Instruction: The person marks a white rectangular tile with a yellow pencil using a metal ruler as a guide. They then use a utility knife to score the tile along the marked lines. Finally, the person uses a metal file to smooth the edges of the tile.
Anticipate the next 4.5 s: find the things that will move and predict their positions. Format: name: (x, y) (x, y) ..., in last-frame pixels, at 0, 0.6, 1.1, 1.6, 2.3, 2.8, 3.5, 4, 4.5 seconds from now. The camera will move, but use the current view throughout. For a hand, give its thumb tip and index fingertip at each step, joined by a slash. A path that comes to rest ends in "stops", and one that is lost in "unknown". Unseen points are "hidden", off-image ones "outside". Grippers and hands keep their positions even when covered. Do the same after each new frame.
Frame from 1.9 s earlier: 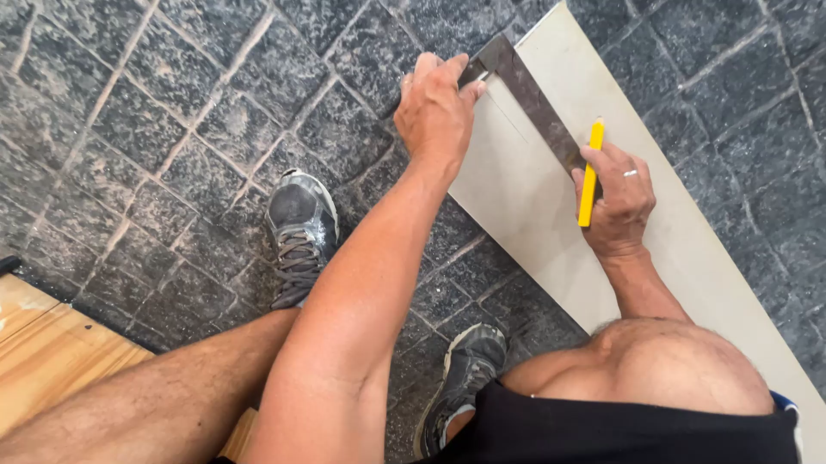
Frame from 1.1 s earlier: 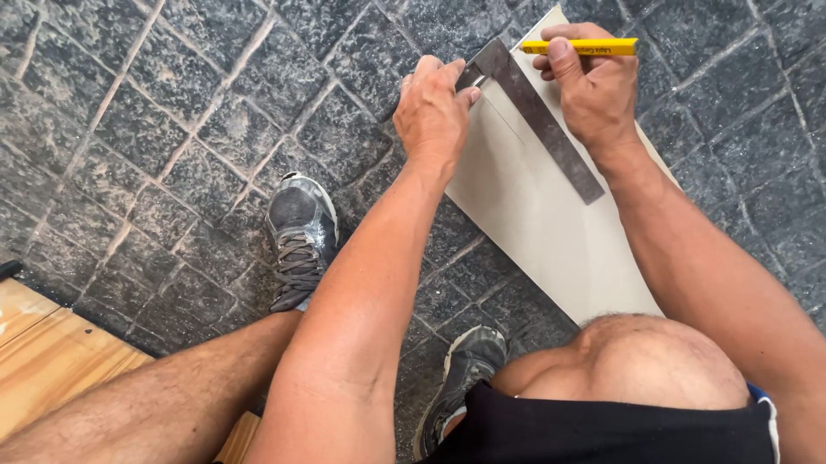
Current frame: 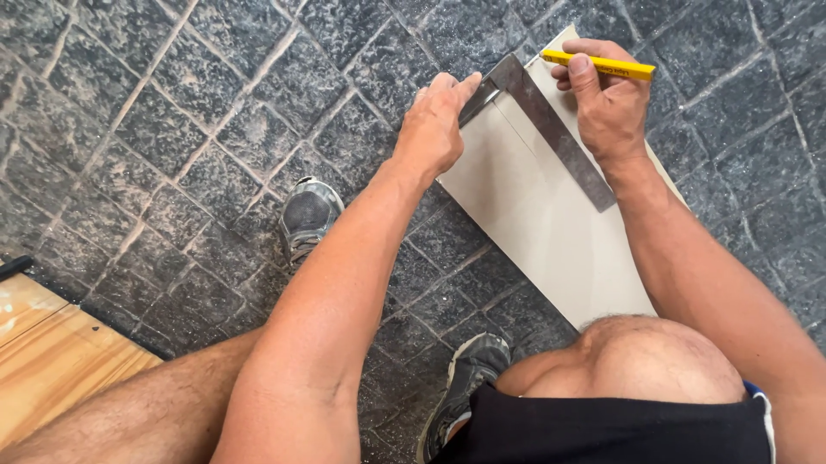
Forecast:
metal try square: (545, 120) (547, 121) (546, 119) (546, 121) (545, 121) (542, 121) (544, 123) (515, 197) (544, 207)
yellow carpenter pencil: (598, 64) (612, 76) (577, 79) (575, 64) (569, 42) (608, 115) (589, 87) (626, 203) (639, 140)
left hand: (431, 124)/(475, 75) (434, 127)/(474, 74) (434, 133)/(473, 74) (435, 132)/(473, 73) (435, 129)/(473, 75) (429, 130)/(471, 74) (442, 121)/(473, 73) (459, 236)/(441, 229) (496, 258)/(492, 262)
right hand: (576, 53)/(565, 46) (589, 66)/(579, 57) (555, 72)/(546, 70) (550, 57)/(540, 56) (545, 42)/(544, 50) (582, 111)/(582, 115) (560, 84)/(558, 91) (589, 211)/(620, 185) (602, 148)/(630, 120)

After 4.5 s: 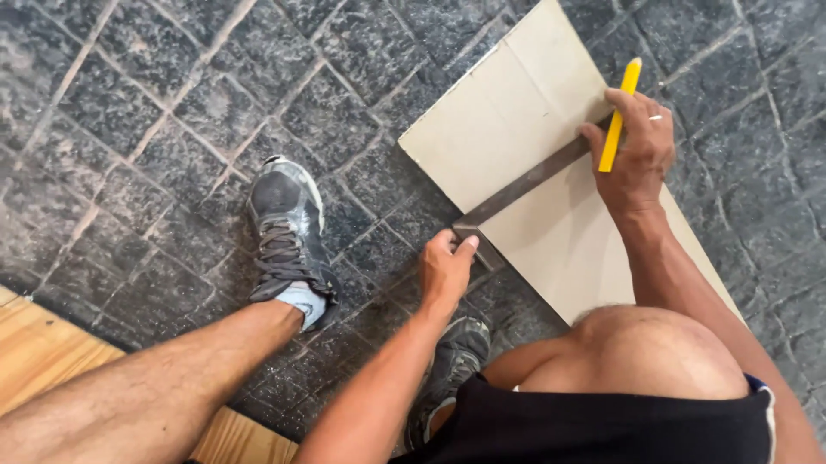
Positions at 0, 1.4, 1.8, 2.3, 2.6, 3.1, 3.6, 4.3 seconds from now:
metal try square: (523, 186) (508, 164) (507, 164) (506, 168) (504, 168) (504, 169) (509, 162) (510, 162)
yellow carpenter pencil: (619, 115) (602, 112) (599, 114) (591, 114) (588, 115) (590, 116) (611, 132) (597, 137)
left hand: (474, 239)/(470, 244) (473, 227)/(454, 232) (476, 226)/(453, 228) (465, 211)/(455, 231) (466, 211)/(453, 232) (467, 210)/(459, 228) stops
right hand: (582, 124)/(611, 94) (563, 123)/(597, 91) (561, 122)/(594, 89) (555, 123)/(584, 92) (552, 123)/(580, 94) (554, 121)/(581, 93) (599, 117)/(589, 104) (579, 121)/(573, 119)

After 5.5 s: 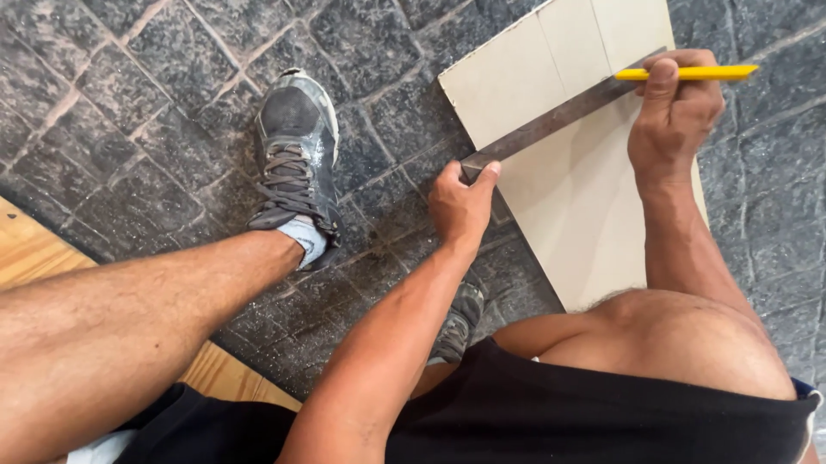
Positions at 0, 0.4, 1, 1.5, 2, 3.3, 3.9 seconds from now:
metal try square: (550, 122) (548, 123) (546, 124) (549, 121) (553, 122) outside outside
yellow carpenter pencil: (687, 73) (678, 69) (664, 71) (622, 93) (755, 90) outside outside
left hand: (494, 165)/(475, 188) (494, 164)/(477, 187) (493, 165)/(476, 187) (494, 164)/(474, 187) (494, 168)/(475, 188) (485, 93)/(469, 37) (471, 54)/(453, 32)
right hand: (671, 58)/(651, 66) (653, 54)/(646, 63) (641, 57)/(636, 69) (595, 82)/(597, 88) (739, 64)/(730, 71) outside outside

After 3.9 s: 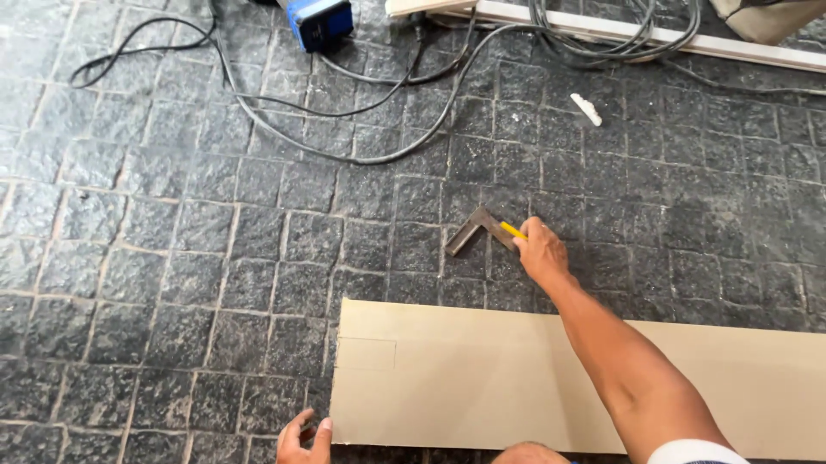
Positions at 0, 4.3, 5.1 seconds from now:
right hand: (516, 241)/(524, 237) outside unknown

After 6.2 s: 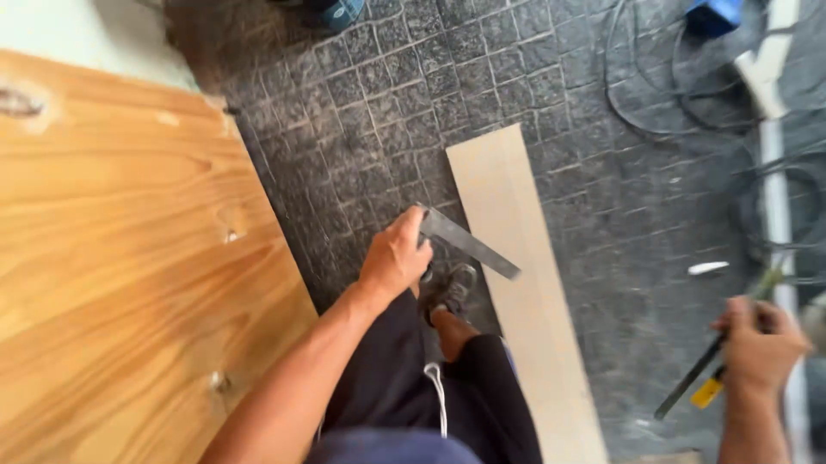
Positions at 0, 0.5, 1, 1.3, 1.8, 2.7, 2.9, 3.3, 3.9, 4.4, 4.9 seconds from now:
metal try square: (462, 240) (479, 187) (482, 165) (483, 160) (485, 156) (489, 160) stops
black and yellow utility knife: (714, 384) (570, 240) (529, 194) (510, 199) (512, 199) (513, 202) (513, 202) (522, 196) (513, 158) (494, 153) (491, 151)
green and yellow hacksaw blade: (716, 348) (565, 223) (540, 187) stops
left hand: (423, 242)/(423, 217) (463, 173)/(466, 160) (471, 145)/(477, 132) (469, 146)/(474, 132) (475, 142)/(476, 129) (484, 156)/(479, 129) stops
right hand: (735, 299)/(737, 309) (561, 238)/(571, 233) (517, 192)/(527, 179) (486, 197)/(494, 175) (490, 191)/(496, 176) (492, 193)/(497, 178) (492, 193)/(498, 178) (526, 178)/(527, 169) (509, 164)/(513, 147) (492, 160)/(493, 142) (492, 159)/(491, 142)

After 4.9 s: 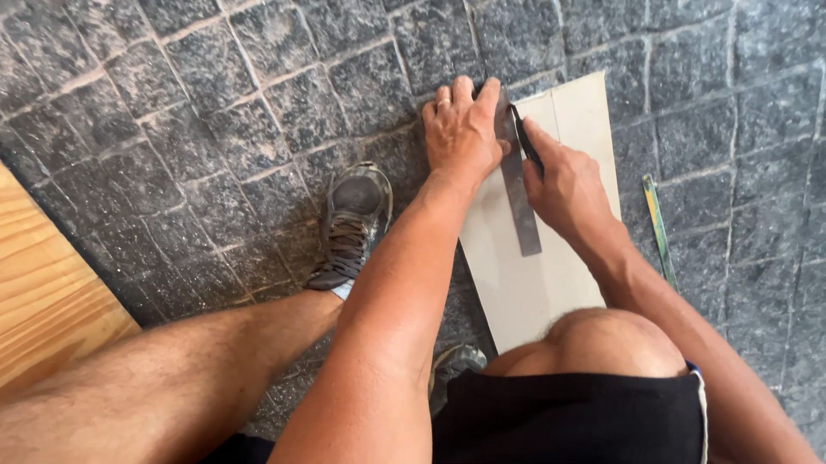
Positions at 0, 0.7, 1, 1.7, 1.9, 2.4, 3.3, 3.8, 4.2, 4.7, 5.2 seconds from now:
metal try square: (516, 178) (514, 173) (513, 175) (513, 173) (512, 174) (511, 171) (512, 172) (509, 169) (537, 157) (547, 157) (547, 160)
black and yellow utility knife: (528, 144) (531, 167) (534, 182) (538, 207) (540, 215) (540, 217) (542, 219) (543, 237) (565, 222) (571, 223) (572, 221)
left hand: (505, 147)/(493, 90) (505, 145)/(492, 91) (508, 149)/(491, 90) (503, 147)/(491, 90) (501, 148)/(491, 91) (504, 146)/(490, 93) (505, 147)/(491, 96) (503, 130)/(485, 98) (513, 107)/(513, 79) (529, 102)/(510, 90) (526, 102)/(510, 80)
right hand: (529, 165)/(527, 120) (537, 189)/(530, 144) (539, 205)/(534, 161) (540, 228)/(536, 187) (541, 236)/(538, 196) (541, 236)/(538, 197) (543, 238)/(540, 199) (520, 252)/(544, 209) (547, 236)/(574, 199) (555, 235)/(582, 201) (555, 233)/(585, 199)

